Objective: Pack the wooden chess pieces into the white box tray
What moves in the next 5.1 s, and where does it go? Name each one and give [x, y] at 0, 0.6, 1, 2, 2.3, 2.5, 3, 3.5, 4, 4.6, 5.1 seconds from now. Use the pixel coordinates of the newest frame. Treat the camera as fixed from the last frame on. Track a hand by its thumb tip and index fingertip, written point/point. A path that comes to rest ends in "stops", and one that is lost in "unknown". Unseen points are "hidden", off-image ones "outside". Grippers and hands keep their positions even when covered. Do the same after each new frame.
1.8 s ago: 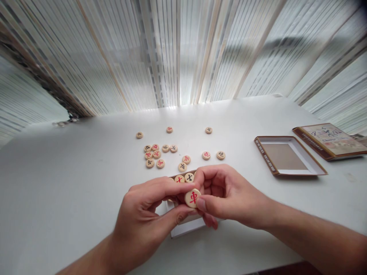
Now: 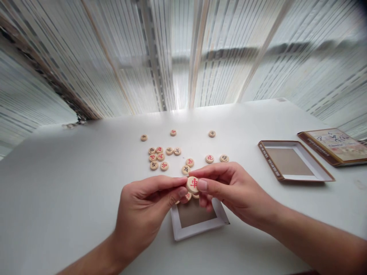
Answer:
wooden chess piece with red chariot character: [193, 184] [190, 183] [189, 185] [190, 183] [187, 189] [187, 187] [187, 188] [190, 190] [192, 185] stops
left hand: [186, 191]/[190, 180] [189, 184]/[196, 174] [190, 183]/[195, 178] [190, 192]/[192, 178] [193, 190]/[195, 182] [189, 186]/[192, 177] [188, 185]/[191, 170] [191, 189]/[193, 172] [192, 191]/[193, 173] [190, 186]/[194, 173] [194, 190]/[198, 174]
right hand: [194, 190]/[185, 175] [196, 196]/[190, 179] [193, 200]/[190, 189] [192, 195]/[194, 190] [195, 194]/[190, 191] [198, 190]/[193, 190] [201, 191]/[193, 190] [202, 194]/[192, 198] [190, 193]/[196, 187] [189, 188]/[199, 190] [190, 197]/[198, 190]

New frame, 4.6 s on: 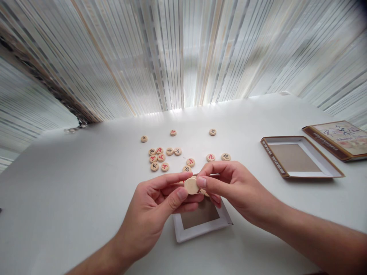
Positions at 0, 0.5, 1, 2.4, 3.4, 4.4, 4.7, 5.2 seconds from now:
wooden chess piece with red chariot character: [192, 185] [193, 187] hidden [192, 192] [193, 190] [189, 187] [191, 193] [196, 192]
left hand: [190, 187]/[194, 174] [194, 191]/[198, 175] [195, 204]/[208, 186] [191, 194]/[200, 184] [192, 192]/[196, 182] [189, 191]/[184, 177] [194, 199]/[188, 180] [172, 180]/[181, 177]
right hand: [189, 190]/[199, 191] [190, 199]/[198, 191] [188, 218]/[202, 198] [189, 198]/[199, 201] [189, 207]/[193, 199] [195, 195]/[184, 187] [193, 205]/[184, 197] [198, 213]/[193, 188]

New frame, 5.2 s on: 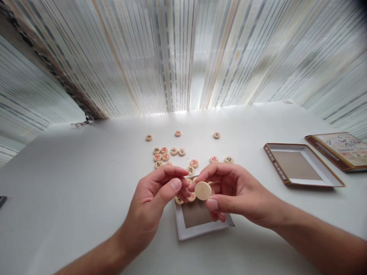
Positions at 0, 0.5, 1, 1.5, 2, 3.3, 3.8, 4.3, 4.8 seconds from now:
wooden chess piece with red chariot character: [203, 191] [213, 168] [214, 192] stops
left hand: [180, 177]/[188, 176] [173, 169]/[179, 169] [177, 172]/[183, 171] [177, 172]/[183, 171] [157, 153]/[161, 153] [158, 157]/[161, 156] [160, 157]/[162, 155] [158, 156]/[160, 155] [157, 155]/[159, 153]
right hand: [205, 211]/[199, 187] [211, 178]/[208, 168] [218, 197]/[217, 198] [215, 194]/[214, 199] [217, 175]/[219, 181] [202, 164]/[189, 167] [199, 165]/[190, 170] [200, 165]/[189, 166] [208, 154]/[194, 160]

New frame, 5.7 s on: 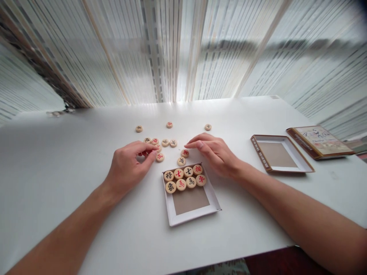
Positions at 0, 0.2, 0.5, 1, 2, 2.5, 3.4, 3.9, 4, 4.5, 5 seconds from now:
wooden chess piece with black chariot character: [173, 143] [173, 143] [173, 143] [173, 143] [175, 158] [174, 164] [178, 165] [175, 166] [175, 166] [172, 161] [172, 159]
left hand: [156, 151]/[159, 151] [154, 151]/[158, 150] [150, 148]/[153, 148] [150, 148]/[154, 148] [175, 164]/[176, 158] [177, 167]/[182, 167] [179, 173]/[181, 159] [181, 178]/[179, 160] [182, 178]/[178, 160] [176, 169]/[173, 158] [177, 168]/[173, 154]
right hand: [198, 143]/[183, 151] [197, 143]/[183, 151] [195, 143]/[180, 150] [176, 144]/[174, 138] [172, 160]/[173, 152] [170, 173]/[178, 167] [170, 179]/[177, 162] [172, 174]/[173, 162] [173, 175]/[173, 162] [171, 176]/[173, 159] [173, 163]/[169, 152]

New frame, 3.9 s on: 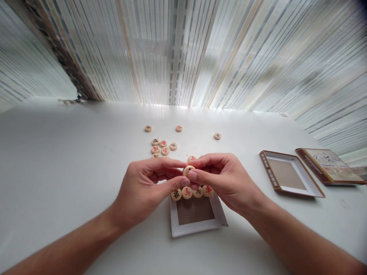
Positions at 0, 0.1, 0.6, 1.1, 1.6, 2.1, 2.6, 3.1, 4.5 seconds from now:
wooden chess piece with black chariot character: [189, 173] [189, 173] [187, 167] [187, 165] [186, 165] [189, 173] [189, 172] [188, 170] [182, 212]
left hand: [193, 186]/[193, 167] [194, 187]/[192, 167] [187, 176]/[186, 164] [190, 175]/[186, 160] [187, 174]/[186, 165] [188, 181]/[196, 167] [189, 182]/[196, 167] [189, 181]/[192, 165] [166, 162]/[175, 158]
right hand: [186, 182]/[186, 169] [187, 183]/[186, 168] [185, 183]/[187, 166] [187, 170]/[182, 156] [186, 172]/[180, 163] [183, 181]/[188, 179] [188, 172]/[190, 181] [190, 174]/[183, 172] [183, 217]/[178, 215]

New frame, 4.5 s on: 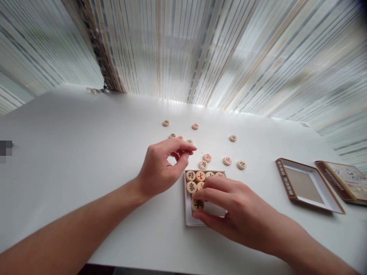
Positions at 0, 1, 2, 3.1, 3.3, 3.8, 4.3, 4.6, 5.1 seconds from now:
wooden chess piece with black chariot character: [197, 204] hidden [191, 201] stops
left hand: [186, 154]/[196, 152] [187, 156]/[199, 157] [187, 156]/[199, 157] [177, 140]/[182, 138] [173, 135]/[175, 133] [173, 138]/[174, 135] [173, 138]/[173, 135] [173, 138]/[174, 136] [175, 139]/[177, 137]

